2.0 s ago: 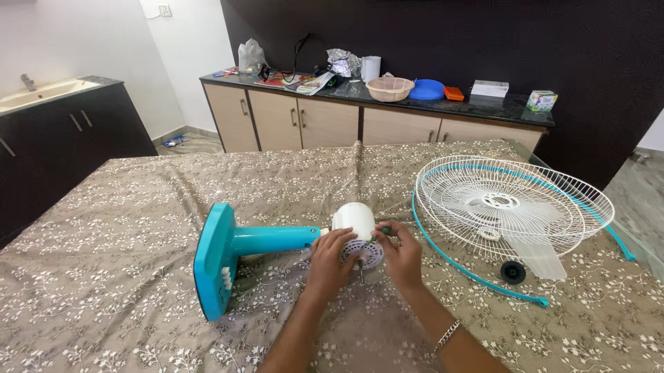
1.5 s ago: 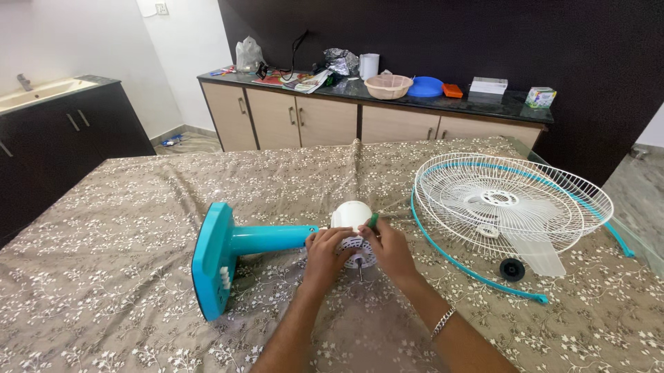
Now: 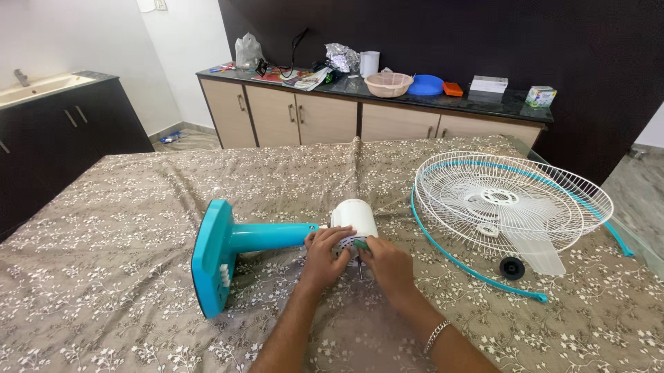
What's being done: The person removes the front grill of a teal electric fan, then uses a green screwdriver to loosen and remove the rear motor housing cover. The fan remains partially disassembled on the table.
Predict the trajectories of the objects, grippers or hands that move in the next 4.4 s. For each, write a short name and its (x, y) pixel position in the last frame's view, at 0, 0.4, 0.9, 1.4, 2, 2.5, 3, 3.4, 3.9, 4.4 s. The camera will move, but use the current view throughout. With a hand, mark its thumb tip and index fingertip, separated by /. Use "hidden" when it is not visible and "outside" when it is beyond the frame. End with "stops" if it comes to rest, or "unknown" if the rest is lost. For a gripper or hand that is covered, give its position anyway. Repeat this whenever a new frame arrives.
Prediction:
green screwdriver: (359, 245) (362, 241) (401, 235) (434, 246) (406, 242) (391, 241) (401, 219) (387, 209) (375, 208) (371, 210)
left hand: (349, 250)/(354, 233) (349, 250)/(354, 234) (351, 254)/(351, 233) (352, 263)/(349, 232) (335, 264)/(351, 234) (333, 259)/(343, 232) (357, 256)/(352, 225) (362, 262)/(359, 221) (363, 265)/(361, 218) (362, 250)/(355, 218)
right hand: (359, 251)/(370, 247) (359, 253)/(373, 250) (391, 246)/(396, 250) (431, 262)/(444, 265) (382, 258)/(391, 252) (371, 248)/(379, 253) (411, 209)/(407, 196) (396, 193)/(392, 186) (372, 192)/(378, 187) (367, 202)/(365, 198)

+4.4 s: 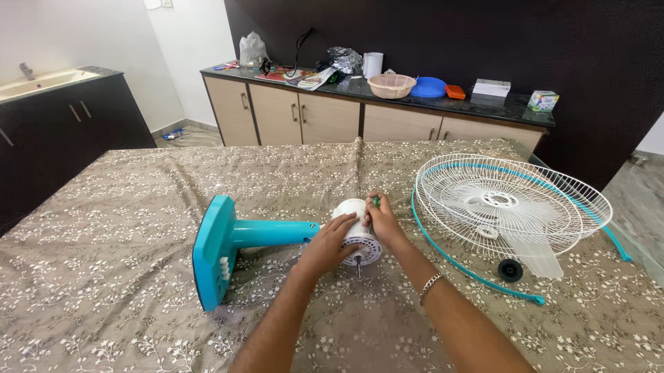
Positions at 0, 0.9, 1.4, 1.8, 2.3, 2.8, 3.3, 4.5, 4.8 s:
green screwdriver: (372, 209) (380, 228) (421, 227) (388, 256) (385, 248) (382, 229) (386, 240) (377, 251) (379, 253)
white perforated motor cover: (360, 251) (357, 258) (359, 258) (359, 255) (356, 248) (351, 230) (353, 235) (350, 251) (352, 258)
left hand: (363, 249)/(357, 216) (358, 267)/(355, 216) (351, 261)/(350, 247) (351, 254)/(339, 243) (343, 248)/(338, 235) (323, 236)/(329, 233) (323, 241)/(321, 231) (334, 247)/(316, 231) (336, 246)/(313, 233)
right hand: (369, 201)/(367, 197) (381, 225)/(374, 215) (422, 212)/(413, 220) (370, 269)/(376, 260) (369, 247)/(371, 251) (367, 226)/(367, 232) (368, 241)/(375, 242) (364, 259)/(373, 243) (363, 259)/(368, 249)

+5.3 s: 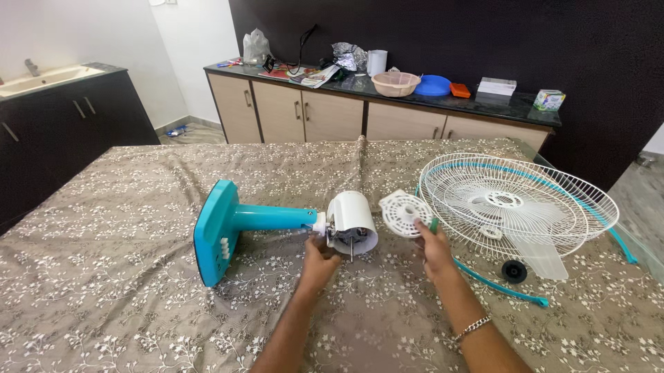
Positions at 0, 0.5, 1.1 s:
green screwdriver: (434, 225) (425, 233) (422, 239)
white perforated motor cover: (406, 214) (407, 229) (396, 250)
left hand: (339, 256)/(317, 233) (362, 283)/(353, 277) (332, 259)/(331, 260)
right hand: (417, 223)/(417, 222) (414, 236)/(420, 235) (416, 237)/(412, 245)

